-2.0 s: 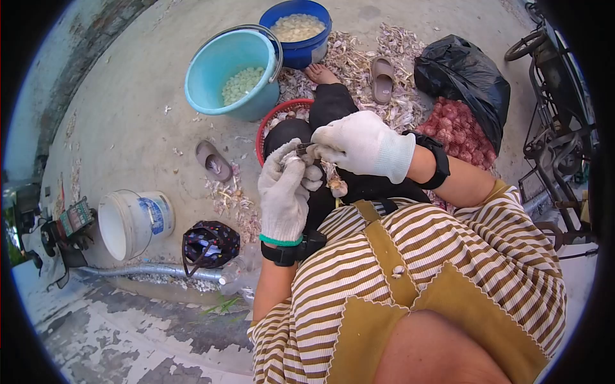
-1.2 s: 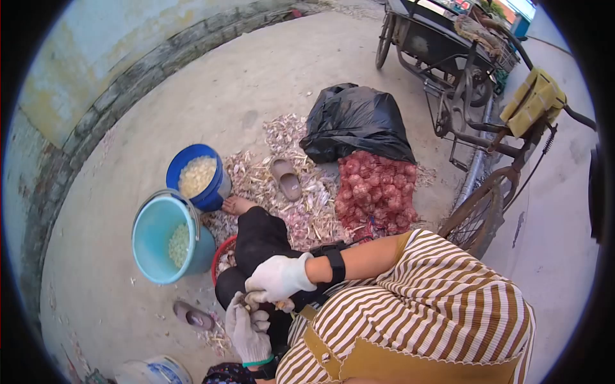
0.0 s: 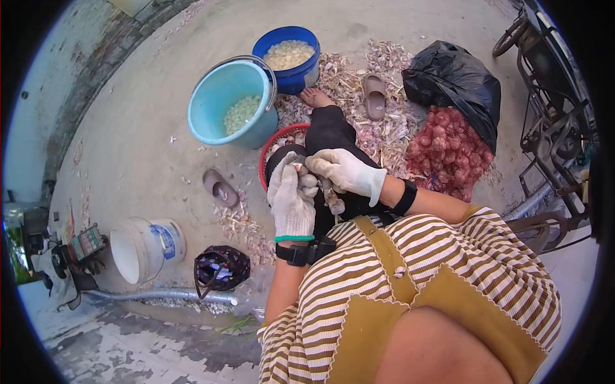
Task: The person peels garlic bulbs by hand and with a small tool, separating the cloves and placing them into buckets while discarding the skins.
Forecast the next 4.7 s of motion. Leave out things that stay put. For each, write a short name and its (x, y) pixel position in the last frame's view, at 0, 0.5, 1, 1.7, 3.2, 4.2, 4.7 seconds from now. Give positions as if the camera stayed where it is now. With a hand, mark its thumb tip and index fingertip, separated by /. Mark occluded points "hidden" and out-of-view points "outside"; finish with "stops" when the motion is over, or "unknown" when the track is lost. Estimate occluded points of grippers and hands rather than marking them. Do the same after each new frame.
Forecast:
metal peeling tweezers: (309, 162) (307, 164) (313, 176) (314, 185) (314, 181) (313, 185) (305, 185)
garlic clove: (298, 167) (292, 174) (300, 186) (306, 192) (302, 189) (302, 194) (292, 191)
left hand: (287, 166)/(292, 155) (281, 174)/(287, 165) (288, 178)/(296, 173) (298, 180)/(306, 180) (305, 191)/(305, 185) (300, 194)/(304, 185) (305, 191)/(299, 172)
right hand: (309, 161)/(306, 170) (316, 166)/(313, 167) (332, 182)/(334, 169) (338, 181)/(337, 174) (334, 186)/(337, 174) (332, 189)/(331, 180) (324, 188)/(327, 181)

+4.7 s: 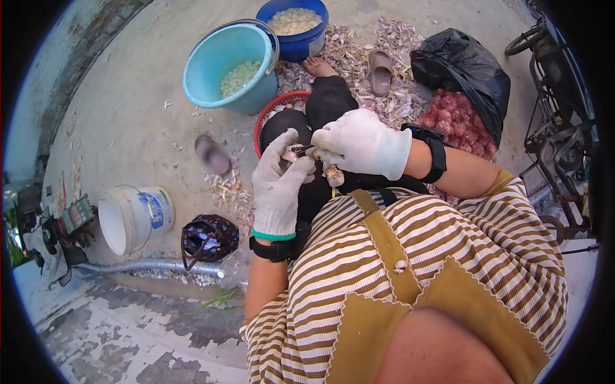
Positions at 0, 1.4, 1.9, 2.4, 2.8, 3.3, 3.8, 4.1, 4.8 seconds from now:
metal peeling tweezers: (305, 150) (363, 117) (367, 123) (345, 128) (359, 121) (355, 125) (363, 118) (366, 113) (366, 109)
sprouted garlic bulb: (334, 177) (334, 177) (328, 163) (321, 145) (337, 148) (347, 159) (348, 150) (348, 145) (344, 137)
left hand: (304, 155)/(298, 135) (268, 105)/(265, 102) (342, 181)/(328, 174) (305, 138)/(323, 131) (330, 143)/(335, 144) (352, 175)/(340, 154) (344, 162)/(337, 144) (331, 156)/(338, 140) (310, 150)/(303, 136)
right hand: (325, 155)/(329, 148) (368, 122)/(370, 129) (372, 127)/(372, 133) (334, 144)/(319, 129) (345, 146)/(337, 153) (349, 152)/(341, 166) (356, 134)/(355, 158) (359, 120)/(349, 148) (357, 116)/(336, 136)

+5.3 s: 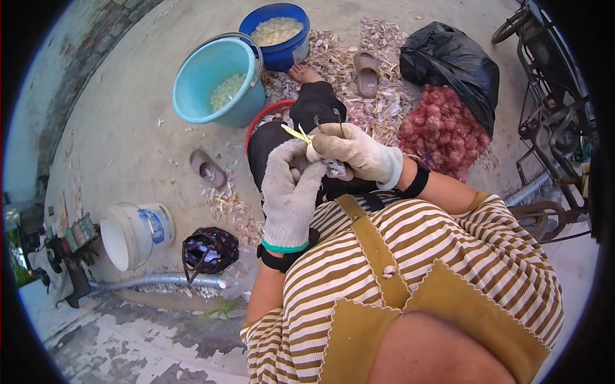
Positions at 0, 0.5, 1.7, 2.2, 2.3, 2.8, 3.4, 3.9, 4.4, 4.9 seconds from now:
metal peeling tweezers: (329, 122) (323, 126) (324, 152) (311, 156) (312, 160) (319, 163) (320, 144) (313, 162) (323, 171) (322, 168)
sprouted garlic bulb: (315, 153) (311, 156) (323, 186) stops
garlic clove: hidden hidden (280, 164) (287, 172) (288, 174) (300, 175) (291, 171) (294, 168) (306, 178) (305, 174)
left hand: (319, 164)/(305, 148) (319, 164)/(302, 152) (263, 155)/(279, 147) (268, 160)/(281, 153) (270, 162)/(283, 155) (287, 161)/(296, 160) (279, 169)/(286, 163) (294, 174)/(285, 155) (299, 181)/(309, 163) (302, 176)/(310, 163)
right hand: (313, 139)/(311, 158) (311, 140)/(308, 159) (314, 169)/(315, 153) (327, 172)/(318, 149) (327, 171)/(318, 149) (337, 168)/(333, 154) (330, 154)/(330, 149) (324, 172)/(328, 172) (335, 179)/(337, 168) (335, 175)/(337, 174)

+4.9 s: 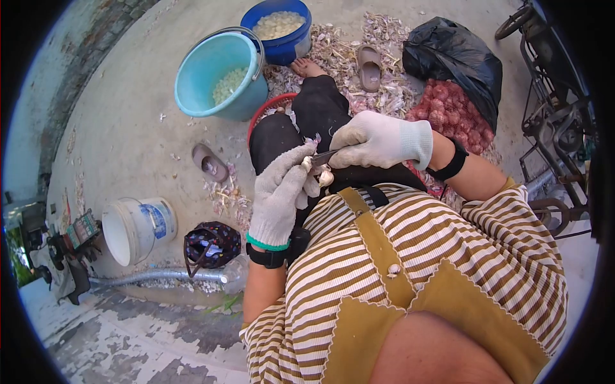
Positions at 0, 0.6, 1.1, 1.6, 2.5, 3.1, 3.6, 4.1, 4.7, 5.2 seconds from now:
metal peeling tweezers: (324, 157) (338, 143) (319, 152) (322, 155) (315, 155) (320, 165) (323, 167) (305, 156) (310, 156) (312, 161)
garlic clove: (307, 164) (279, 160) (300, 162) (304, 165) (298, 162) (304, 172) (274, 154) (288, 154) (288, 157) (293, 155)
left hand: (303, 166)/(312, 152) (264, 156)/(284, 142) (303, 167)/(304, 146) (296, 171)/(303, 150) (291, 164)/(296, 145) (298, 175)/(306, 151) (263, 151)/(269, 139) (276, 149)/(283, 140) (269, 151)/(277, 140) (282, 150)/(292, 141)
right hand: (338, 165)/(339, 164) (349, 155)/(356, 145) (332, 158)/(341, 150) (335, 162)/(343, 155) (329, 164)/(338, 161) (336, 173)/(341, 180) (334, 174)/(338, 168) (313, 165)/(321, 170) (318, 166)/(331, 167) (328, 169)/(325, 163)

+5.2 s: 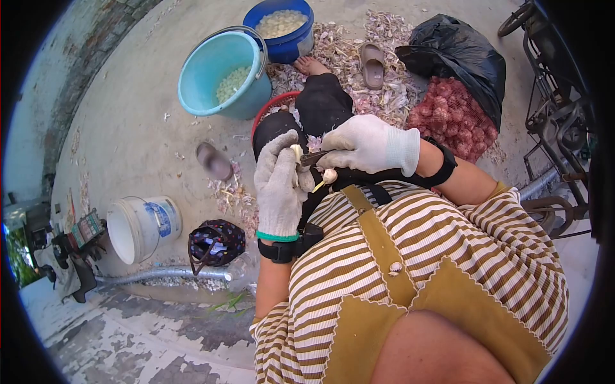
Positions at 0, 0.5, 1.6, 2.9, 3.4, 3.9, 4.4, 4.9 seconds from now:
metal peeling tweezers: (314, 157) (318, 140) (322, 161) (304, 147) (297, 144) (300, 126) (307, 119) (309, 141)
garlic clove: (296, 152) (296, 152) hidden (273, 143) hidden hidden hidden hidden
left hand: (284, 147)/(294, 138) (283, 152)/(292, 143) (303, 157)/(309, 154) (243, 146)/(268, 131) (253, 146)/(280, 130) (266, 142)/(286, 133) (278, 150)/(287, 142) (277, 152)/(284, 142)
right hand: (330, 165)/(327, 159) (327, 150)/(331, 149) (337, 163)/(344, 153) (305, 161)/(308, 147) (298, 157)/(303, 148) (303, 145)/(305, 157) (313, 121)/(313, 151) (316, 143)/(325, 154)

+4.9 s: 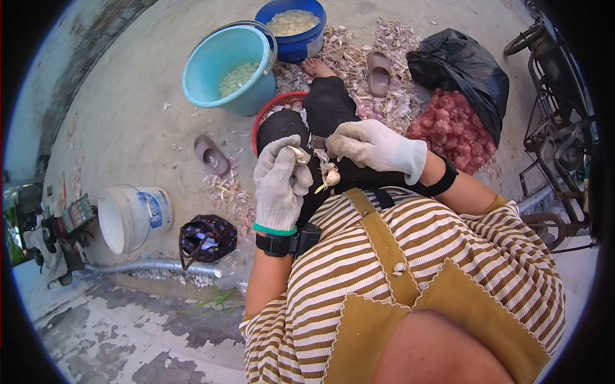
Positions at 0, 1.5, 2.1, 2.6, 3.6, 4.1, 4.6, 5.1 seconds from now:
metal peeling tweezers: (319, 142) (321, 132) (300, 124) (316, 146) (313, 143) (317, 149) (321, 170) (324, 158)
left hand: (285, 150)/(293, 141) (302, 151)/(300, 141) (302, 148)/(301, 140) (294, 154)/(286, 143) (300, 152)/(293, 146) (290, 149)/(292, 142) (291, 147)/(299, 141) (299, 150)/(300, 144)
right hand: (327, 145)/(333, 156) (325, 136)/(332, 150) (307, 131)/(311, 149) (326, 153)/(336, 150) (323, 151)/(338, 144) (333, 158)/(341, 148) (335, 176)/(343, 164) (333, 161)/(347, 162)

